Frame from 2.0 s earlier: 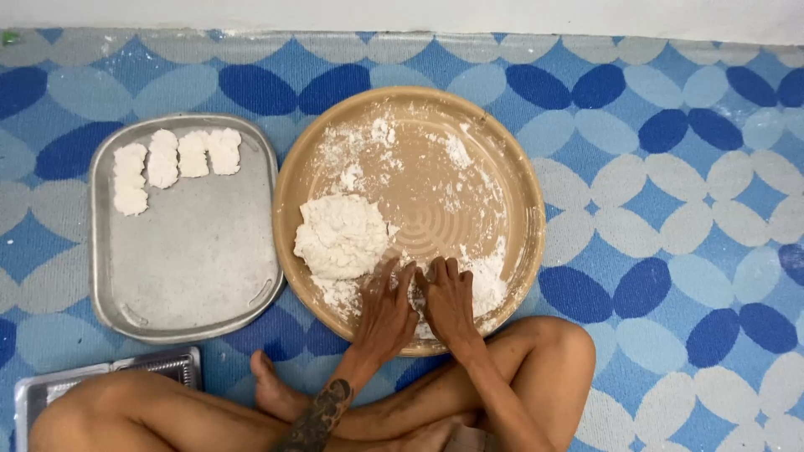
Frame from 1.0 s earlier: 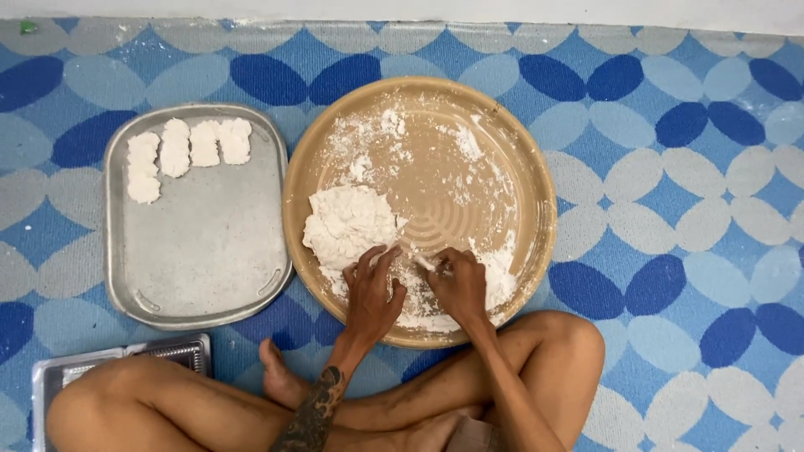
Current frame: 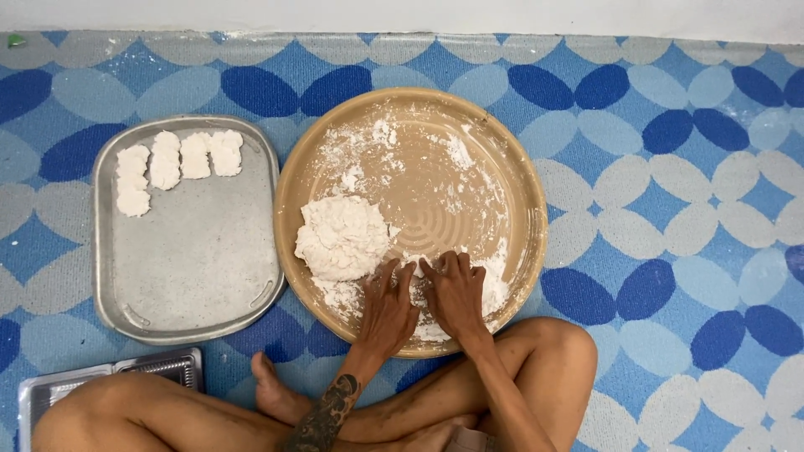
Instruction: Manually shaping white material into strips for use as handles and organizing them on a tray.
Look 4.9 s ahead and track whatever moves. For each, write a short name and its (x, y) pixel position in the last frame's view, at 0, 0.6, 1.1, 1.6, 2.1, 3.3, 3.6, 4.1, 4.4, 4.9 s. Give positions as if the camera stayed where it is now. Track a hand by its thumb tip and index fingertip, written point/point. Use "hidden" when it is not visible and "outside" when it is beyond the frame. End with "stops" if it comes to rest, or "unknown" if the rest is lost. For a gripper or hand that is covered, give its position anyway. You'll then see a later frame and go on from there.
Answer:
left hand: (412, 307)/(414, 269) (419, 295)/(414, 265) (412, 302)/(413, 262) (414, 306)/(411, 264) (416, 310)/(414, 268) (411, 305)/(412, 266) (410, 298)/(411, 261) (413, 306)/(409, 265) (415, 303)/(413, 260) (398, 278)/(402, 261)
right hand: (434, 292)/(423, 269) (437, 287)/(425, 270) (434, 286)/(424, 262) (428, 295)/(421, 278) (435, 287)/(421, 265) (439, 292)/(427, 274) (433, 287)/(423, 267) (435, 287)/(421, 266) (434, 283)/(418, 268) (420, 276)/(424, 261)

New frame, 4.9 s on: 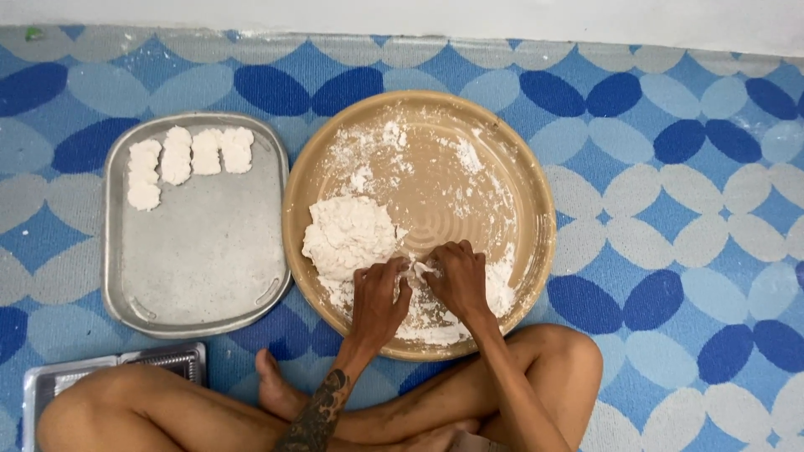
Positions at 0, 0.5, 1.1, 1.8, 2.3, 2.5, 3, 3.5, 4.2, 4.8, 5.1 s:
left hand: (404, 281)/(409, 265) (415, 266)/(418, 271) (418, 268)/(418, 268) (427, 271)/(422, 263) (422, 269)/(419, 264) (422, 271)/(419, 267) (417, 267)/(418, 265) (417, 266)/(416, 266) (422, 277)/(415, 257) stops
right hand: (426, 280)/(430, 266) (422, 282)/(442, 254) (421, 276)/(425, 274) (424, 281)/(426, 280) (422, 280)/(423, 276) (421, 287)/(426, 284) (421, 282)/(427, 280) (424, 282)/(429, 281) (429, 271)/(429, 267) (428, 275)/(428, 274) (426, 276)/(428, 274)

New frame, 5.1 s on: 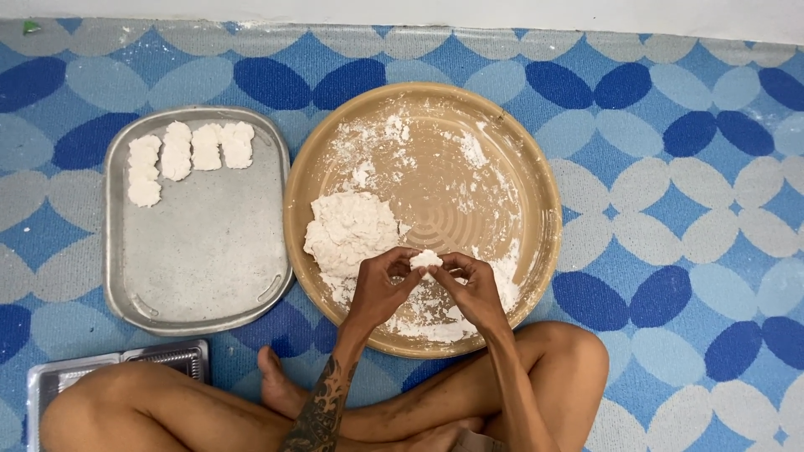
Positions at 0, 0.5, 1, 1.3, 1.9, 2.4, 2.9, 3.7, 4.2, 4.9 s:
small white dough piece: (426, 260) (425, 261) (416, 255) (417, 258) (419, 257) (420, 257) (417, 256) (423, 258) (420, 263) (410, 262)
right hand: (430, 272)/(432, 271) (432, 279)/(436, 262) (429, 273)/(430, 269) (421, 274)/(428, 268) (428, 266)/(431, 263) (429, 273)/(438, 251) (430, 264)/(433, 259) (432, 263)/(434, 259) (422, 267)/(424, 267) (409, 277)/(413, 265)

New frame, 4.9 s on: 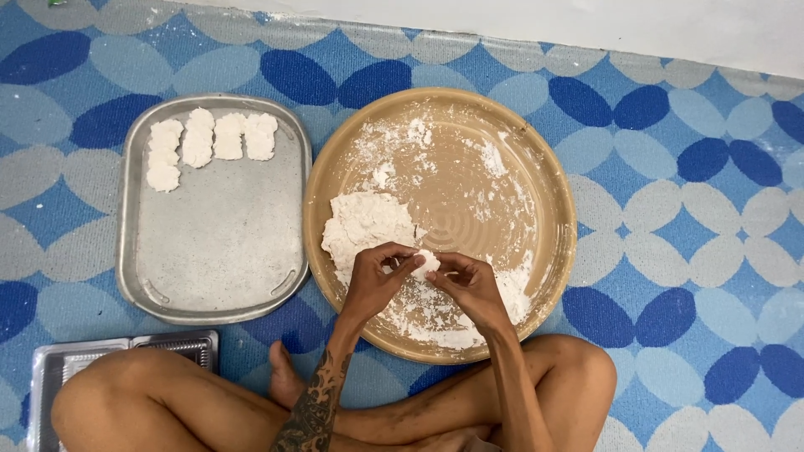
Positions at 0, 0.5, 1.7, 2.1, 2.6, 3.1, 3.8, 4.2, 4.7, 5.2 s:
small white dough piece: (425, 262) (421, 267) (193, 171) (205, 170) (192, 175) stops
left hand: (424, 263)/(421, 258) (418, 261)/(415, 257) (168, 181)/(175, 176) (169, 179)/(178, 174) (183, 176)/(190, 170) (336, 231)/(340, 221) (355, 250)/(347, 232) (363, 256)/(355, 231) stops
right hand: (421, 277)/(426, 266) (421, 280)/(425, 267) (206, 172)/(212, 165) (215, 178)/(224, 165) (305, 176)/(303, 163) (375, 212)/(371, 195) (378, 215)/(381, 199) (373, 214)/(375, 195) (374, 205)/(374, 197) (376, 194)/(374, 185)

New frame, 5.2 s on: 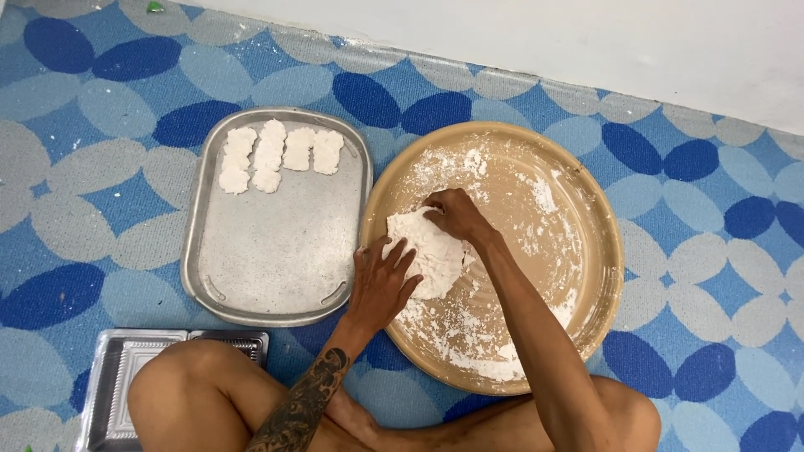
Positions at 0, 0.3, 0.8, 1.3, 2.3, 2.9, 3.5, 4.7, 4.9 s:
small white dough piece: (431, 208) (476, 185) (491, 278) (470, 311) (481, 311) (478, 309) (470, 309) stops
left hand: (421, 276)/(411, 254) (420, 277)/(410, 254) (425, 285)/(422, 262) (457, 321)/(459, 308) (470, 315)/(475, 304) (473, 319)/(478, 308) (463, 316)/(468, 307) (470, 320)/(470, 293) (468, 331)/(472, 301)
right hand: (428, 217)/(425, 208) (477, 190)/(472, 182) (491, 285)/(493, 271) (472, 318)/(471, 314) (485, 325)/(483, 308) (486, 313)/(480, 310) (479, 312)/(475, 308) (483, 340)/(478, 308) (474, 339)/(472, 311)

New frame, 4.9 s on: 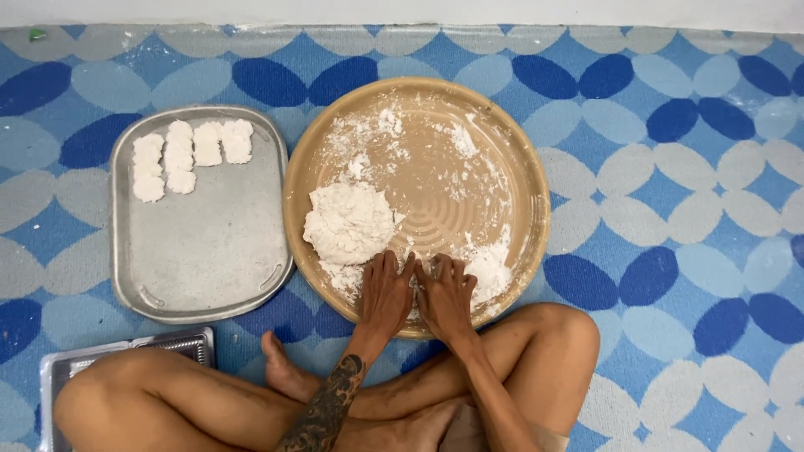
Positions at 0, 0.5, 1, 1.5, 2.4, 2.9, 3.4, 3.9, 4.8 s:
left hand: (412, 285)/(413, 255) (407, 287)/(412, 256) (400, 285)/(403, 257) (401, 285)/(407, 257) (403, 294)/(410, 262) (398, 293)/(404, 264) (398, 293)/(399, 262) (396, 295)/(407, 266) (362, 277)/(369, 255)
right hand: (421, 291)/(416, 265) (428, 285)/(418, 260) (429, 289)/(421, 264) (430, 284)/(418, 259) (432, 296)/(419, 267) (431, 289)/(418, 265) (431, 287)/(421, 266) (433, 292)/(417, 272) (412, 257)/(419, 251)

